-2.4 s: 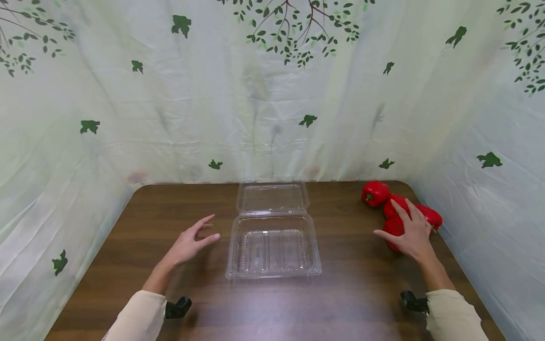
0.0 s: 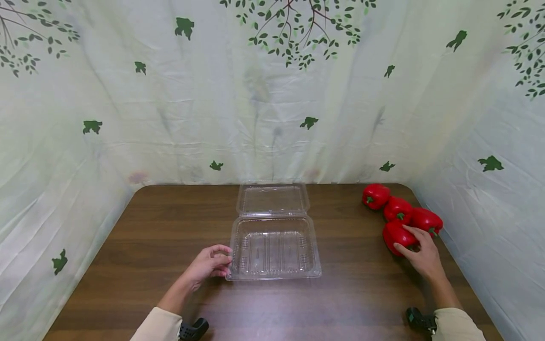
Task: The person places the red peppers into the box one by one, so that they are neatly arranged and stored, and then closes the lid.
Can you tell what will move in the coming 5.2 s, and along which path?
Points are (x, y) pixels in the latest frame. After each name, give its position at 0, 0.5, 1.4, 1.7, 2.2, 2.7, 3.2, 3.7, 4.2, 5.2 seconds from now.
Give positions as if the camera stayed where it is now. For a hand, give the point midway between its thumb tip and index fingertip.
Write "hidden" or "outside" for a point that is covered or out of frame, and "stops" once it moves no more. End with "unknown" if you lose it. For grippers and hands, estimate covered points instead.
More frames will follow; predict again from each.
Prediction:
red bell pepper: (399, 238) (398, 237) (386, 232) (376, 228) (350, 222) (321, 225) (296, 234) (279, 239) (265, 247) (253, 260)
right hand: (392, 235) (394, 235) (382, 229) (372, 225) (348, 220) (319, 222) (293, 231) (276, 236) (263, 244) (249, 259)

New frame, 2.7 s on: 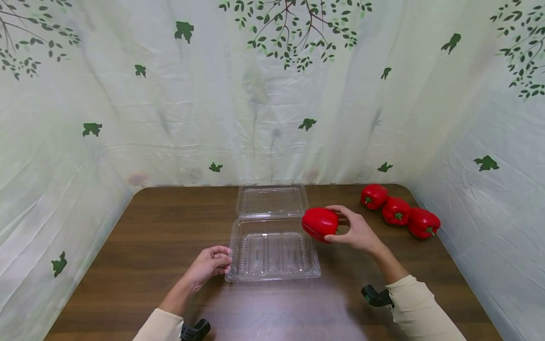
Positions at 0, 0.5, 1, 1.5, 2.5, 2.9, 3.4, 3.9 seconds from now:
red bell pepper: (320, 224) (295, 234) (278, 239) (264, 247) (252, 261) stops
right hand: (318, 222) (292, 232) (275, 236) (262, 244) (249, 260) (249, 256) stops

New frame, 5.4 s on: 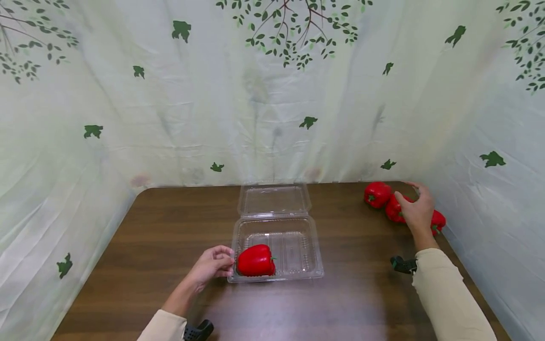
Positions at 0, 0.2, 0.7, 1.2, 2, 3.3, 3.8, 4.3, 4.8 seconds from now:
red bell pepper: (436, 222) (436, 222) (436, 222) (425, 218) (431, 216) (390, 196) (362, 202) (340, 212) (316, 225)
right hand: (394, 188) (408, 191) (417, 208) (417, 213) (425, 211) (385, 192) (359, 199) (336, 207) (312, 221)

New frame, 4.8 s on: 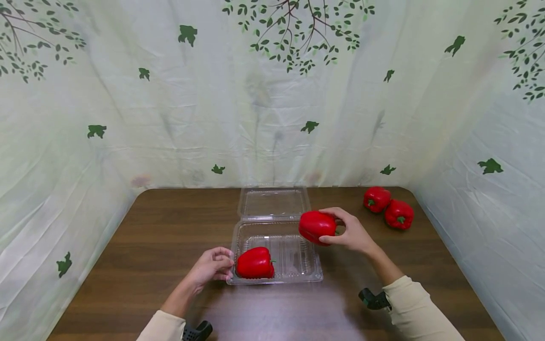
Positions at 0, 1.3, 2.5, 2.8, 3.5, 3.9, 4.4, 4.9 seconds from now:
red bell pepper: (318, 227) (295, 252) (292, 261) stops
right hand: (312, 224) (285, 250) (282, 257) (284, 258) (284, 256) (294, 242) (335, 218) (373, 210)

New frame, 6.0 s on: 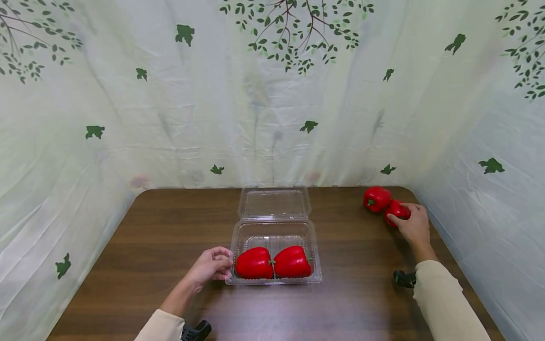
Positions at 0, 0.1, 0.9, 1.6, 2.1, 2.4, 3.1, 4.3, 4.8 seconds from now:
red bell pepper: (397, 214) (397, 214) (397, 218) (387, 232) (360, 231) (352, 230) (329, 222) (295, 223) (280, 224)
right hand: (387, 209) (389, 210) (390, 214) (377, 227) (356, 227) (347, 225) (328, 217) (293, 216) (279, 219)

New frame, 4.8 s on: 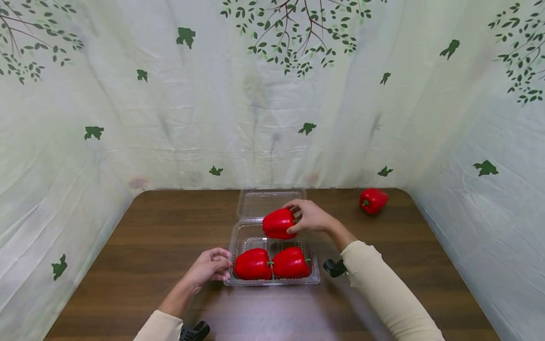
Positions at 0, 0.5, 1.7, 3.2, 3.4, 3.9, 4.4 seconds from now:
red bell pepper: (279, 224) (267, 229) (256, 236) stops
right hand: (278, 220) (265, 223) (253, 230) (253, 234) (253, 234) (253, 234) (262, 226)

